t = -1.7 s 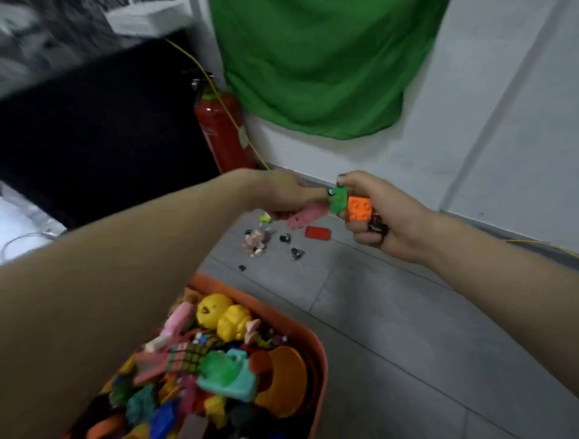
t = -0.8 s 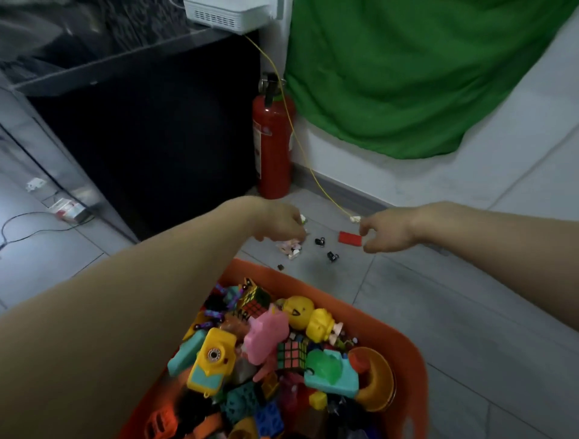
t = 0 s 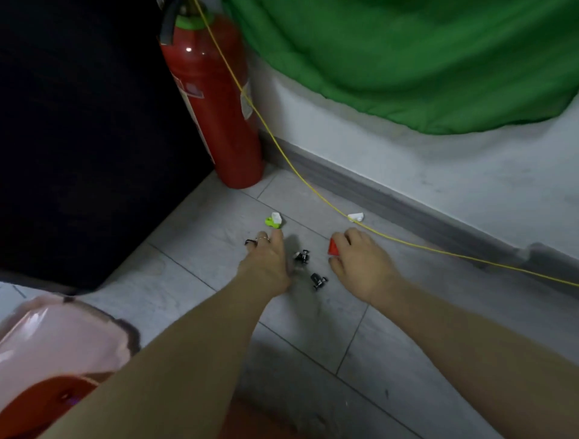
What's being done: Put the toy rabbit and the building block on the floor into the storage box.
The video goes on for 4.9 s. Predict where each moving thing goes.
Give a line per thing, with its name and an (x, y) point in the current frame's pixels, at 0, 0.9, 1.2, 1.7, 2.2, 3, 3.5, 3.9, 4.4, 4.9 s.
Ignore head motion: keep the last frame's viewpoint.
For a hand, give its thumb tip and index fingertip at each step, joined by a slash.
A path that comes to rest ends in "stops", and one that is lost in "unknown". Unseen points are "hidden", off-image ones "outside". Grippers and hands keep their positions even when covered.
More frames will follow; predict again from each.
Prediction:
purple toy rabbit: (261, 241) (266, 229) (254, 237) (255, 250) (274, 289) (284, 252) outside outside stops
flat red building block: (334, 246) (351, 221) (309, 242) (294, 269) (318, 289) (345, 251) outside stops
lime and white building block: (273, 220) hidden hidden hidden hidden (295, 264) outside stops
white building block: (356, 217) (326, 228) (316, 232) hidden hidden hidden outside stops
small white block piece: hidden (260, 286) (260, 286) (260, 286) (263, 291) (273, 303) outside stops
tiny dark block piece: (242, 300) (242, 300) (242, 300) (242, 300) (242, 300) (242, 300) (242, 300) (242, 300) (251, 316) (266, 341)
left hand: (288, 267)/(276, 241) (265, 230)/(259, 237) (255, 242)/(253, 242) (254, 258)/(253, 253) (275, 292)/(283, 279) (274, 305)/(275, 289) outside (233, 308)/(243, 281) (240, 317)/(240, 307) (278, 313)/(273, 313)
right hand: (334, 261)/(336, 247) (350, 223)/(361, 221) (304, 232)/(315, 230) (305, 272)/(306, 263) (325, 297)/(333, 288) (316, 274)/(336, 272) outside (284, 315)/(278, 297) (300, 315)/(302, 298) (321, 301)/(316, 290)

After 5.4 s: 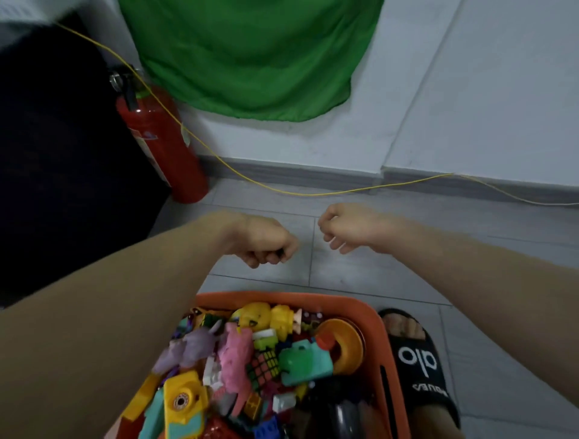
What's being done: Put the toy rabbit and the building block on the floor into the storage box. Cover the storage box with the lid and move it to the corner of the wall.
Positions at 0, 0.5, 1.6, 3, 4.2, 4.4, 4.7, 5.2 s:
orange storage box: (271, 376) (271, 376) (271, 376) (271, 376) (271, 376) (271, 376) (271, 376) (271, 417)
pink lid with white handle: (98, 332) (98, 332) (98, 332) outside (270, 332) (262, 343) (251, 388) (259, 369)
left hand: (286, 259)/(282, 256) (278, 370)/(278, 372) (18, 424)/(3, 408) outside (139, 360)/(121, 348) (116, 362)/(112, 363) (100, 398)/(88, 415) (113, 383)/(102, 389)
right hand: (326, 227)/(320, 230) (262, 236)/(248, 233) outside outside/(32, 412) (411, 384)/(417, 429) (409, 394)/(419, 438) (409, 428)/outside (384, 366)/(392, 354)

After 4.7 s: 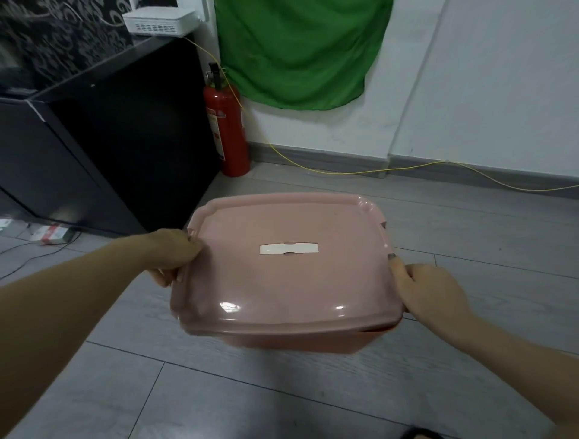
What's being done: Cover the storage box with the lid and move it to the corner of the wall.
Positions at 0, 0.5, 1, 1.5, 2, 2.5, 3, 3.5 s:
pink lid with white handle: (289, 259) (292, 259) (293, 258) (337, 212) outside outside outside outside
left hand: (198, 239)/(186, 255) (206, 232)/(193, 246) (205, 225)/(197, 239) (238, 170)/(229, 200) outside outside outside/(548, 148) outside/(554, 159)
right hand: (393, 253)/(411, 296) (380, 230)/(387, 237) (387, 231)/(379, 254) (437, 198)/(426, 229) outside outside outside outside

